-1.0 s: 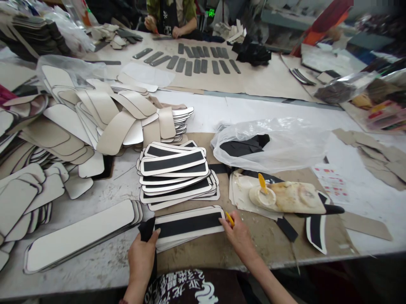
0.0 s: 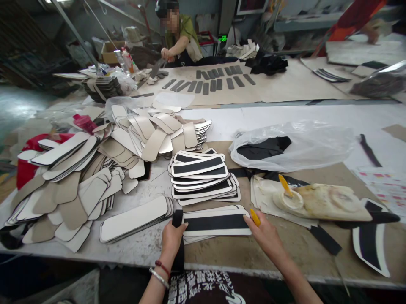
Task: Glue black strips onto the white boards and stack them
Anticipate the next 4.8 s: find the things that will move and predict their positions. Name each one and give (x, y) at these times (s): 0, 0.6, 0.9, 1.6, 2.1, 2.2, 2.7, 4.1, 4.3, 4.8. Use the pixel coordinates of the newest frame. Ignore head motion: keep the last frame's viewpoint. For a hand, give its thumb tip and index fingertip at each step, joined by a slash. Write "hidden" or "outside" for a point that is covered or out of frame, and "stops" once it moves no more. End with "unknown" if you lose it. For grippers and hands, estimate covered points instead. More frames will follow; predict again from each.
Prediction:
yellow glue brush: (255, 218) (267, 221) (257, 211) (246, 171) (227, 212) (218, 212) (203, 221) (230, 232) (235, 229) (229, 222)
white board with black strip: (216, 223) (216, 219) (208, 210) (199, 171) stops
bunch of black strips: (178, 222) (170, 223) (166, 223) (164, 187) (167, 228) (166, 227) (168, 227) (174, 228) stops
right hand: (246, 216)/(252, 223) (252, 208)/(256, 215) (243, 199)/(248, 206) (239, 161)/(237, 168) (230, 199)/(223, 209) (221, 203)/(214, 212) (199, 216)/(199, 221) (230, 230)/(226, 228) (231, 229)/(226, 226) (226, 218)/(223, 221)

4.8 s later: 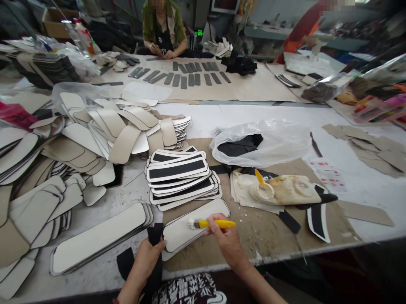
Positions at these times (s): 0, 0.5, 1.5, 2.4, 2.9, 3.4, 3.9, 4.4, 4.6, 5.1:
yellow glue brush: (213, 224) (211, 220) (199, 232) (197, 228) (198, 222) (223, 222) (226, 224) (226, 217) (223, 216) (223, 214)
single black strip: hidden hidden (181, 247) (181, 234) (178, 228) (190, 246) (187, 246) (193, 223) stops
bunch of black strips: (155, 238) (152, 253) (168, 262) (166, 248) (162, 242) (161, 257) (135, 268) (156, 229) stops
left hand: (166, 239)/(163, 243) (169, 245)/(167, 252) (188, 261)/(185, 238) (192, 244)/(185, 227) (188, 238)/(183, 222) (176, 274)/(173, 254) (154, 271)/(155, 266) (166, 232)/(164, 239) stops
right hand: (209, 220)/(207, 224) (201, 222)/(204, 230) (188, 236)/(195, 243) (190, 226)/(194, 238) (188, 219)/(191, 234) (209, 217)/(218, 229) (211, 222)/(218, 231) (221, 214)/(225, 218) (220, 213)/(224, 217) (221, 213)/(222, 216)

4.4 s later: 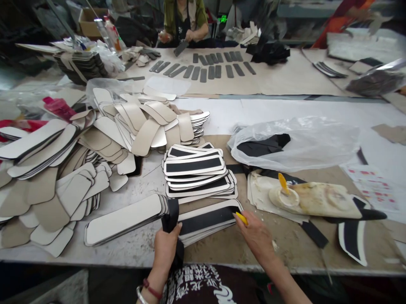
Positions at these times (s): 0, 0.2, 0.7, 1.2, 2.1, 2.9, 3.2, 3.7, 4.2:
yellow glue brush: (241, 219) (238, 216) (238, 215) (238, 213) stops
left hand: (180, 224)/(177, 230) (180, 224)/(177, 228) (179, 223)/(176, 228) (180, 223)/(174, 229) (180, 222)/(176, 226) (179, 222)/(173, 223) stops

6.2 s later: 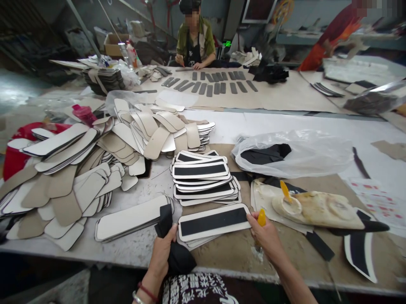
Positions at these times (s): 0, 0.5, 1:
white board: (214, 222) (211, 228) (208, 228)
left hand: (178, 225)/(175, 239) (180, 228)/(174, 226) unknown

